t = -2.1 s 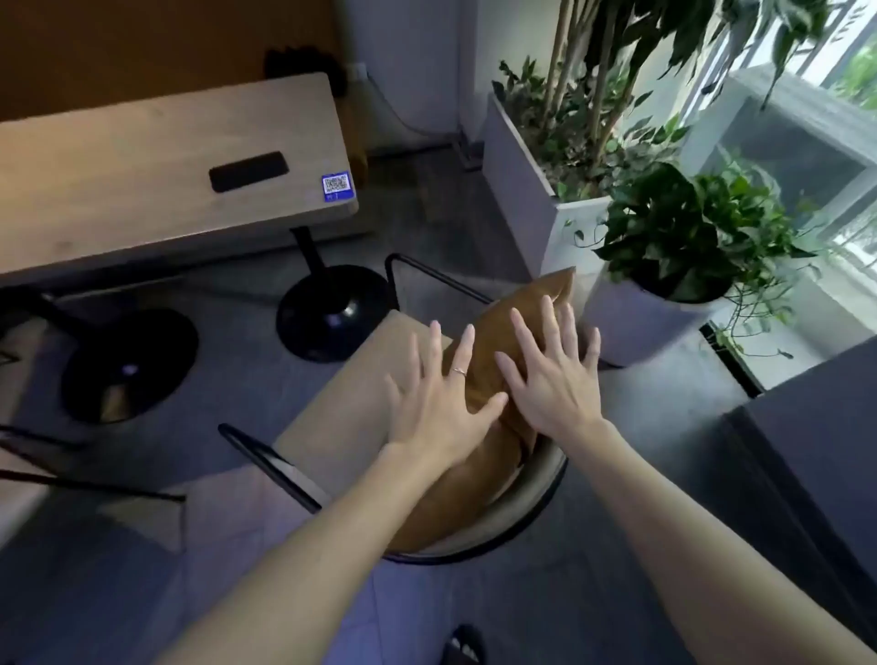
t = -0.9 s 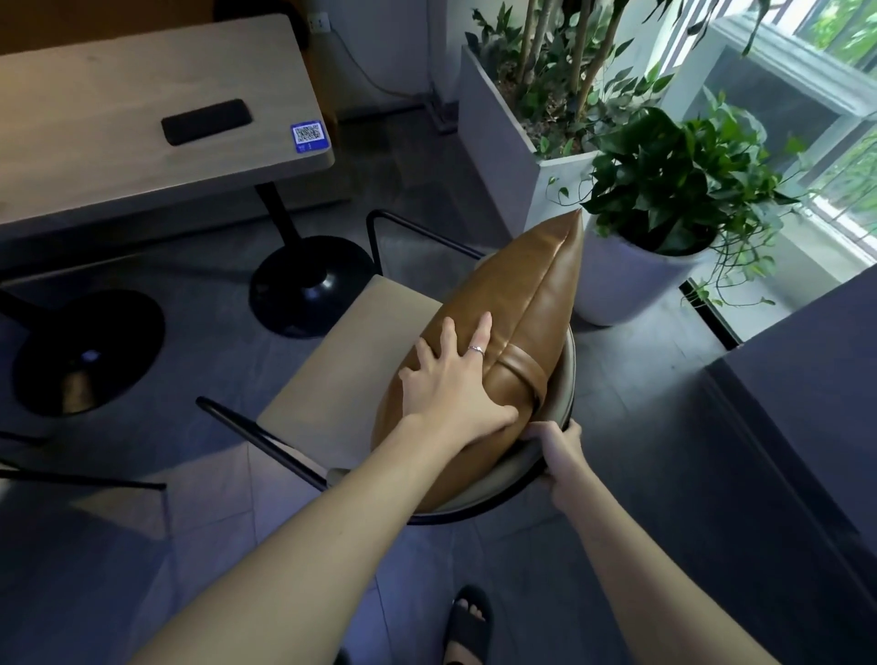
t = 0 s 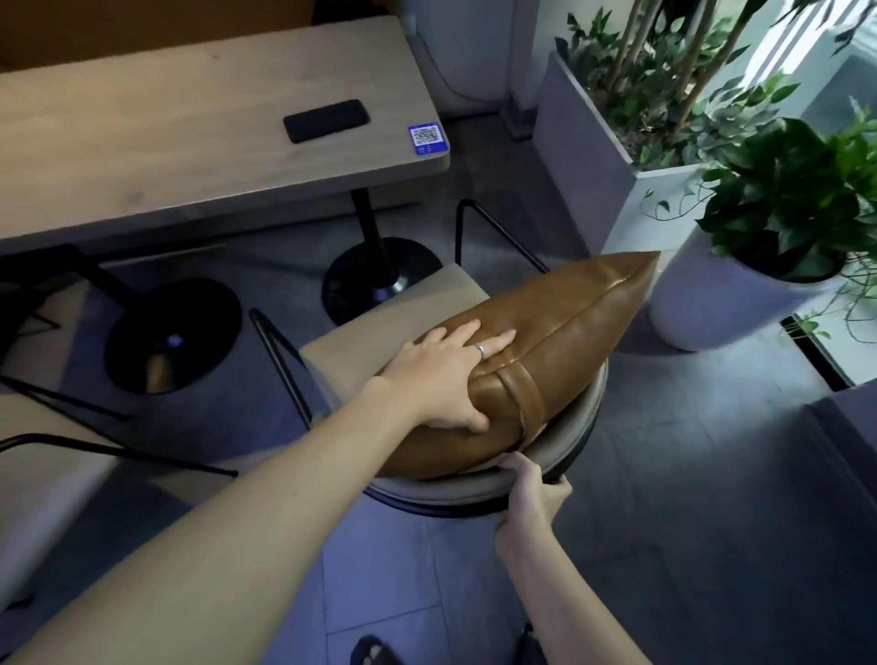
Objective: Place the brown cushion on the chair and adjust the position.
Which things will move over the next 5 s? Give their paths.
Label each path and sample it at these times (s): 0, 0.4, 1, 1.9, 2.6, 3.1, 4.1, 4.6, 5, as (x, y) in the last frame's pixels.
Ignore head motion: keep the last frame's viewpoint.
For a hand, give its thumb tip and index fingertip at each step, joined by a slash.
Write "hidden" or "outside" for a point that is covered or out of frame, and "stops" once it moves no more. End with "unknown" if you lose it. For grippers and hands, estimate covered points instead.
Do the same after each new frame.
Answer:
brown leather cushion: (507, 363) (498, 365) (501, 381) (517, 394) (460, 361) (387, 315) (368, 303) (362, 322) (349, 348)
beige chair with black metal frame: (432, 391) (432, 390) (431, 405) (449, 412) (432, 420) (393, 382) (386, 363) (383, 382) (376, 406)
left hand: (490, 423)/(515, 322) (490, 425)/(514, 324) (492, 441)/(513, 335) (512, 455)/(529, 349) (442, 403)/(473, 310) (375, 343)/(395, 268) (482, 303)/(449, 228) (478, 316)/(444, 244) (472, 339)/(438, 264)
right hand: (498, 460)/(545, 462) (496, 455)/(543, 464) (483, 457)/(504, 484) (478, 469)/(484, 476) (425, 433)/(447, 455) (344, 378)/(364, 401) (442, 349)/(480, 350) (440, 379)/(485, 372) (434, 406)/(475, 395)

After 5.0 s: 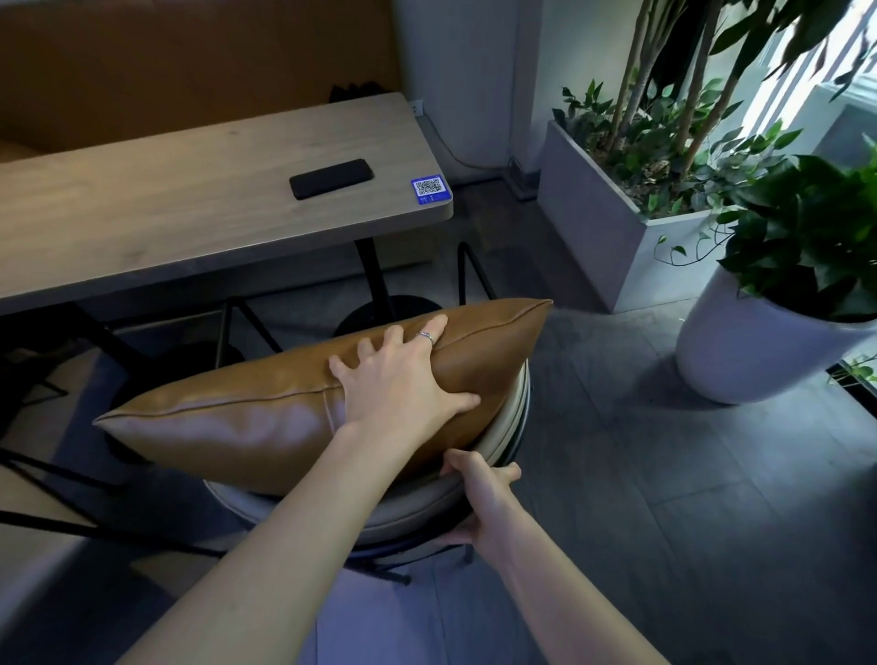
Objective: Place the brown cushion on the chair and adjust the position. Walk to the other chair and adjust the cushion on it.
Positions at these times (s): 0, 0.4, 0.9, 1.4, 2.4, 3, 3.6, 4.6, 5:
brown leather cushion: (336, 400) (304, 372) (298, 375) (294, 382) (282, 367) (285, 369) (353, 363) (451, 311) (451, 311)
beige chair with black metal frame: (373, 473) (349, 444) (342, 445) (351, 453) (343, 443) (344, 451) (253, 437) stops
left hand: (482, 388)/(439, 304) (443, 352)/(406, 277) (435, 356)/(401, 284) (441, 363)/(407, 290) (429, 345)/(398, 275) (431, 351)/(397, 275) (316, 348)/(302, 316) unknown
right hand: (440, 472)/(490, 458) (410, 434)/(465, 429) (422, 401)/(470, 401) (449, 393)/(492, 355) (435, 384)/(492, 360) (435, 383)/(482, 364) (413, 316)/(437, 314) unknown

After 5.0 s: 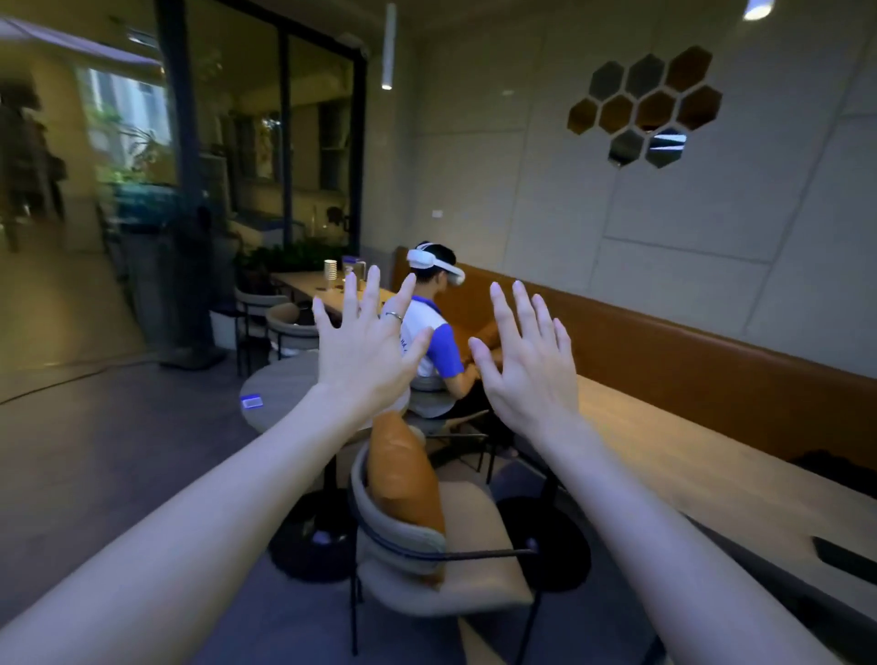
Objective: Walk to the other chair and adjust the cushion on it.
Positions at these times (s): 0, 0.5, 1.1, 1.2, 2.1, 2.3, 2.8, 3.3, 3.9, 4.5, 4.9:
tan leather cushion: (404, 487) (404, 487) (404, 487) (404, 487) (405, 484) (404, 483) (410, 501) (413, 504) (423, 513) (457, 508) (488, 509)
beige chair with black metal frame: (438, 542) (438, 542) (438, 542) (438, 542) (438, 542) (438, 542) (429, 585) (428, 587) (438, 592) (462, 582) (488, 581)
left hand: (428, 322)/(408, 271) (389, 362)/(371, 329) (382, 409)/(372, 385) (386, 419)/(379, 397) (388, 437)/(390, 428) (386, 442)/(377, 441) (391, 427)/(373, 444) (397, 425)/(380, 446) (399, 440)/(377, 453) (419, 433)/(408, 449) (443, 435)/(429, 449)
right hand: (476, 338)/(497, 288) (401, 367)/(415, 340) (380, 427)/(401, 407) (377, 440)/(402, 420) (366, 485)/(387, 473) (353, 492)/(354, 490) (365, 490)/(371, 526) (367, 492)/(380, 533) (379, 506)/(400, 545) (426, 511)/(456, 542) (461, 514)/(488, 537)

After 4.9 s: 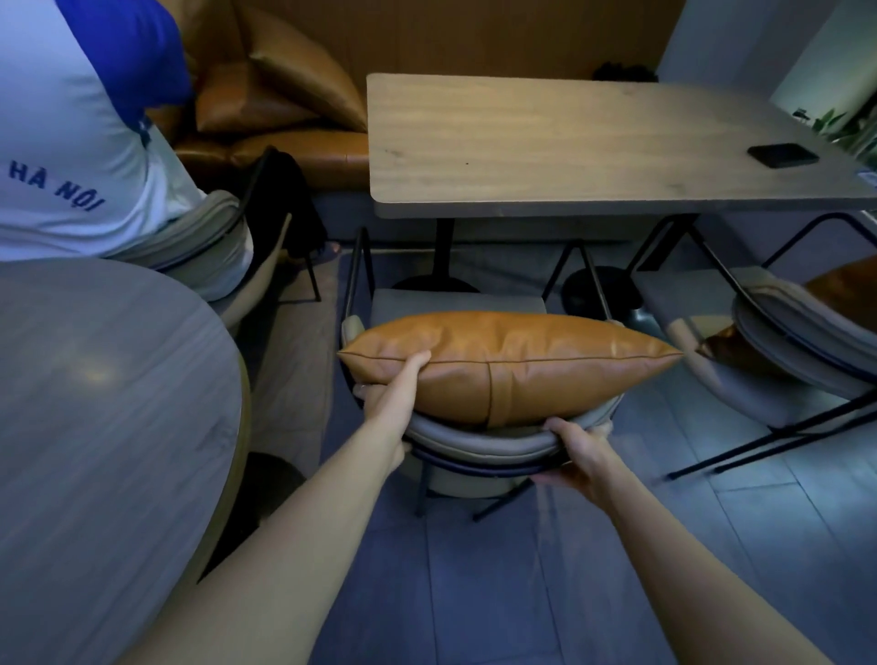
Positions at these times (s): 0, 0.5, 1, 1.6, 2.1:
tan leather cushion: (504, 366) (538, 341) (537, 353) (543, 351) (548, 350)
beige chair with black metal frame: (482, 411) (506, 395) (503, 403) (511, 402) (513, 404)
left hand: (432, 342)/(377, 373) (476, 327)/(438, 358) (473, 344)/(429, 369) (476, 341)/(438, 367) (476, 335)/(433, 364)
right hand: (539, 427)/(582, 415) (571, 392)/(619, 386) (544, 416)/(584, 414) (547, 411)/(593, 411) (550, 409)/(597, 410)

